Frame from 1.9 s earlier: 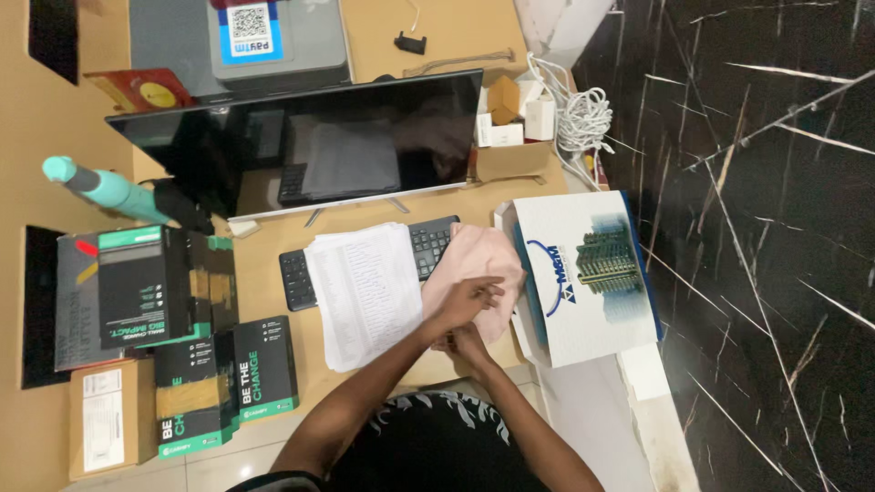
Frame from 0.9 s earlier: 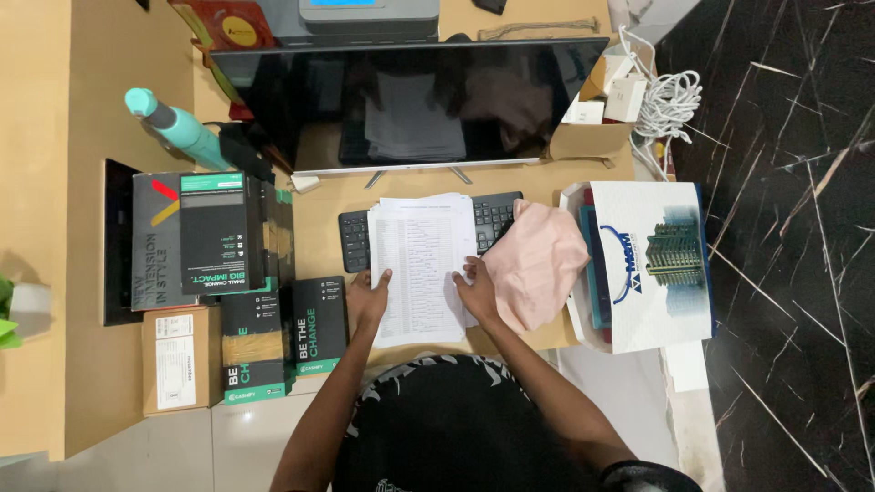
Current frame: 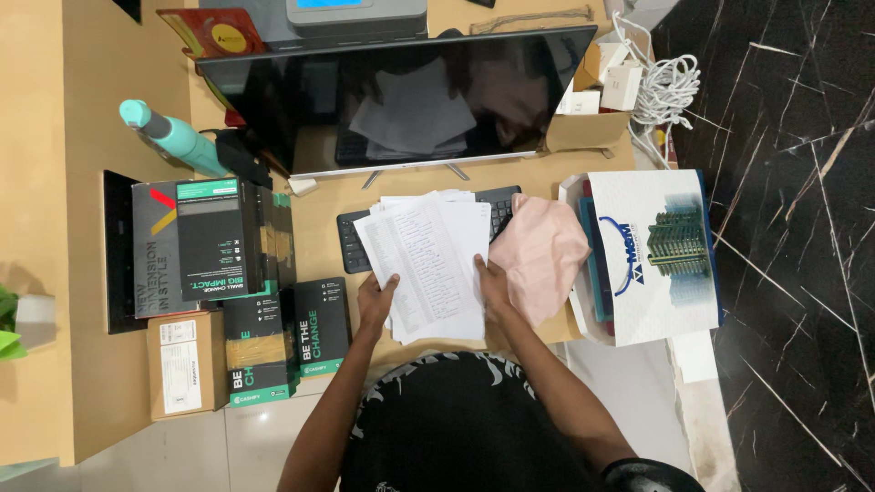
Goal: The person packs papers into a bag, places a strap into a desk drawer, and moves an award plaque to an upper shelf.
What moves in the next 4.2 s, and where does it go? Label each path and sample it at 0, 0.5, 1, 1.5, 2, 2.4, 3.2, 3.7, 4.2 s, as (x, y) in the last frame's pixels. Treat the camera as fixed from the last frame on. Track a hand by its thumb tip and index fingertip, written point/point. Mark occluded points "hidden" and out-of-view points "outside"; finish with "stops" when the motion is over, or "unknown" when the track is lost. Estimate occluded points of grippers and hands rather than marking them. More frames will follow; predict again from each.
sheaf of papers with handwritten table: (425, 269) (427, 275) (426, 271) (429, 260) (430, 241) (431, 246) (438, 250) (445, 234) (499, 258)
left hand: (395, 277)/(393, 271) (395, 277)/(394, 281) (408, 283)/(400, 277) (404, 270)/(399, 264) (408, 266)/(397, 256) (414, 257)/(404, 251) (417, 254)/(410, 250) (420, 249)/(410, 242) (468, 269)/(463, 259)
right hand: (474, 257)/(467, 261) (472, 264)/(466, 269) (453, 276)/(459, 271) (459, 269)/(459, 259) (458, 259)/(465, 245) (454, 248)/(454, 235) (459, 251)/(457, 239) (457, 246)/(462, 240) (567, 258)/(567, 248)

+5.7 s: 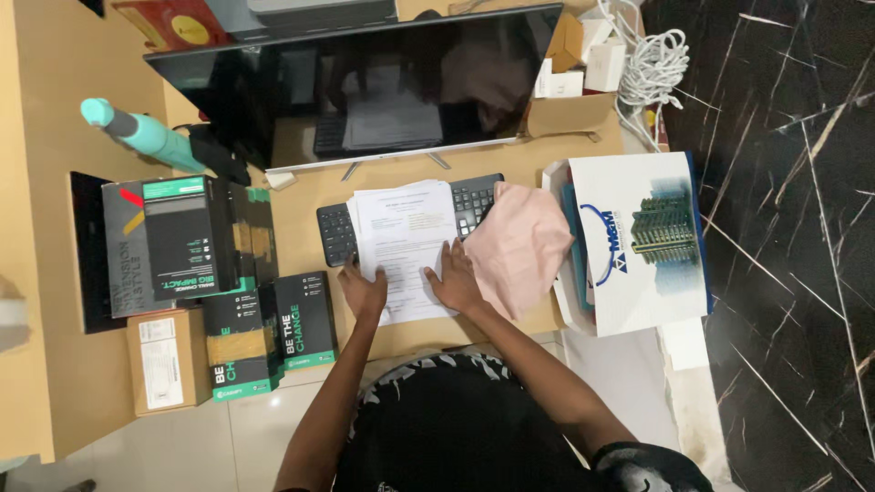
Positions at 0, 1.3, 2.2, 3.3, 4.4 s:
sheaf of printed forms with yellow highlights: (406, 251) (368, 246) (372, 238) stops
left hand: (379, 270)/(347, 257) (364, 256)/(355, 246) (355, 247)/(356, 242) (351, 252)/(346, 245) (367, 245)/(353, 224)
right hand: (427, 270)/(449, 243) (425, 251)/(424, 243) (437, 234)/(434, 234) (460, 226)/(454, 226) (416, 230)/(417, 217)

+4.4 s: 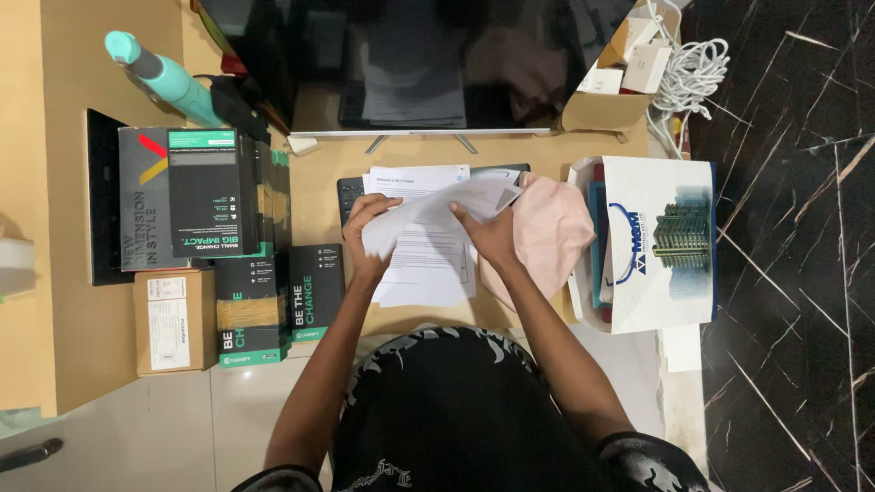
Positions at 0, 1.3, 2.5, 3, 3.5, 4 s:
sheaf of printed forms with yellow highlights: (435, 215) (468, 213) hidden hidden hidden hidden
sheaf of text documents with blue logo: (424, 267) (424, 267) (424, 267) (424, 267) (437, 241) (429, 250)
left hand: (405, 220)/(394, 197) (434, 212)/(424, 199) (640, 267)/(639, 257) (595, 249)/(603, 235) (402, 246)/(377, 228) (394, 248)/(386, 243)
right hand: (455, 211)/(457, 197) (527, 213)/(545, 198) (627, 303)/(645, 292) (598, 294)/(612, 275) (464, 248)/(483, 225) (459, 249)/(479, 225)

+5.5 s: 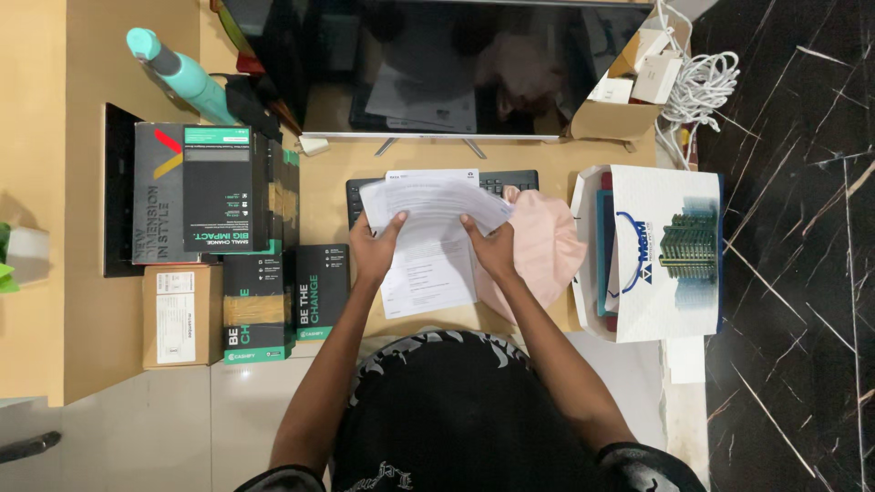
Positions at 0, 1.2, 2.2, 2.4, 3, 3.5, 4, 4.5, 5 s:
sheaf of text documents with blue logo: (432, 208) (416, 237) (422, 227) (425, 217) (426, 213) (454, 194) (563, 252) (622, 283) (615, 285)
left hand: (401, 214)/(393, 207) (387, 236)/(386, 231) (413, 250)/(405, 238) (408, 242)/(399, 228) (404, 218)/(395, 212) (431, 221)/(423, 209) (546, 248)/(547, 236) (630, 260)/(631, 248) (557, 257)/(568, 246)
right hand: (463, 218)/(468, 210) (471, 229)/(467, 229) (450, 249)/(456, 237) (458, 242)/(464, 228) (446, 212)/(446, 199) (482, 216)/(486, 210) (585, 285)/(613, 278) (601, 322)/(634, 305) (557, 304)/(558, 291)

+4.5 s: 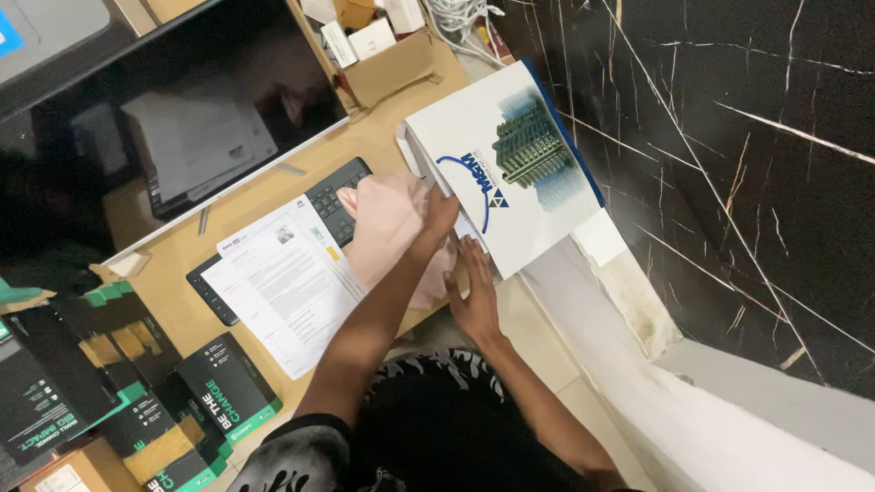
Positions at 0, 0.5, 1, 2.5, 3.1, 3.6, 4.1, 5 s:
sheaf of documents with portrait photo: (284, 284) (284, 284) (289, 295) (271, 277) (290, 288) (292, 285) (292, 294) (274, 266)
left hand: (465, 189)/(462, 176) (398, 231)/(403, 214) (267, 327)/(218, 337) (228, 316)/(237, 314) (256, 324)/(257, 320) (257, 322)/(260, 323) (263, 312)/(240, 312) (253, 292)/(245, 285)
right hand: (445, 275)/(464, 241) (404, 283)/(398, 270) (305, 297)/(312, 259) (297, 259)/(305, 255) (318, 270)/(327, 261) (333, 251)/(337, 257) (309, 287)/(315, 267) (300, 264)/(304, 252)

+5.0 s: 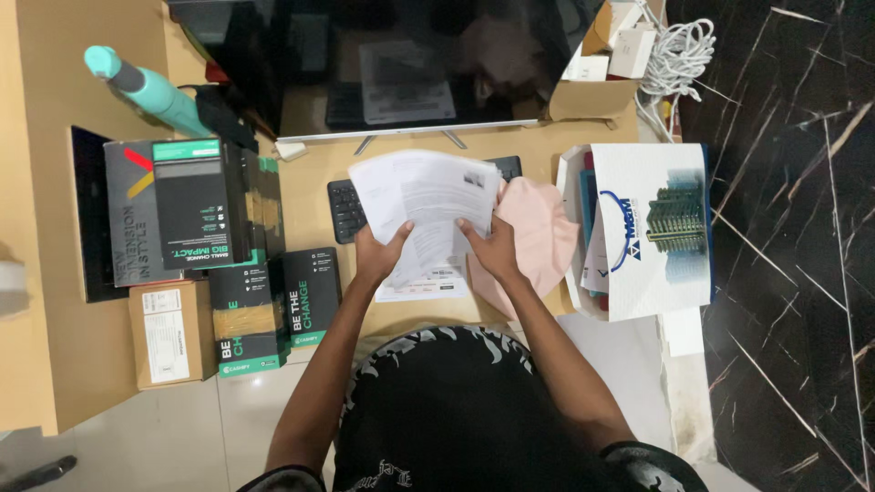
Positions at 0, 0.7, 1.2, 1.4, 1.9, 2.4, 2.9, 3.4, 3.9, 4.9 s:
sheaf of documents with portrait photo: (425, 212) (578, 231) (600, 269) (600, 269) (600, 269) (600, 269) (600, 269) (600, 269) hidden hidden
colour leaflet papers with yellow band: (424, 287) (424, 287) (424, 287) (424, 287) (427, 242) (433, 231) (441, 222) (473, 222) (593, 237) (623, 249)
left hand: (411, 225)/(402, 215) (574, 226)/(569, 220) (596, 236)/(602, 222) (498, 220)/(504, 203) (397, 244)/(380, 248) (398, 240)/(394, 236) (409, 243)/(407, 231) (445, 236)/(441, 227) (566, 242)/(567, 234) (596, 233)/(578, 215)
right hand: (462, 223)/(465, 215) (588, 296)/(633, 281) (581, 296)/(588, 277) (532, 272)/(534, 254) (459, 237)/(468, 229) (466, 234)/(469, 230) (469, 241)/(470, 235) (506, 240)/(506, 235) (604, 301)/(632, 284) (669, 323)/(711, 310)

